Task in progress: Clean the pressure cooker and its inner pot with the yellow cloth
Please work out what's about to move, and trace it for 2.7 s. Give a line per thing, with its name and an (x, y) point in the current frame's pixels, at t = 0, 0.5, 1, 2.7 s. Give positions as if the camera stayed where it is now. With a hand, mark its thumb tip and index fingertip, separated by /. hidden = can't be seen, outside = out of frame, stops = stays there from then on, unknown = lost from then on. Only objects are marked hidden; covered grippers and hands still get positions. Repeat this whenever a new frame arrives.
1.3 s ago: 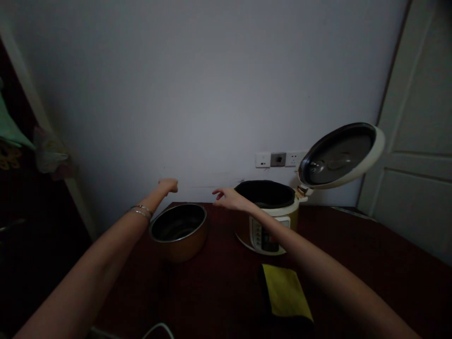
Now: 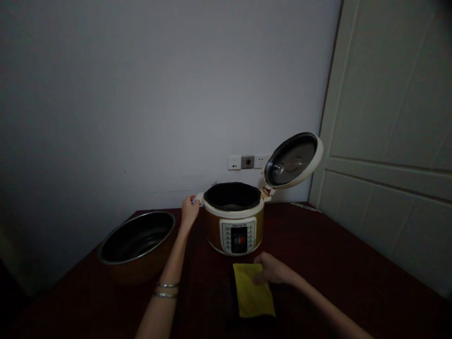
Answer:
yellow cloth: (253, 291) (271, 218) (235, 171) (231, 204)
left hand: (197, 200)/(196, 196) (197, 193)/(197, 190) (200, 189)/(202, 187) (208, 191)/(209, 191)
right hand: (258, 286)/(256, 272) (267, 206)/(263, 204) (235, 169)/(234, 168) (237, 210)/(234, 213)

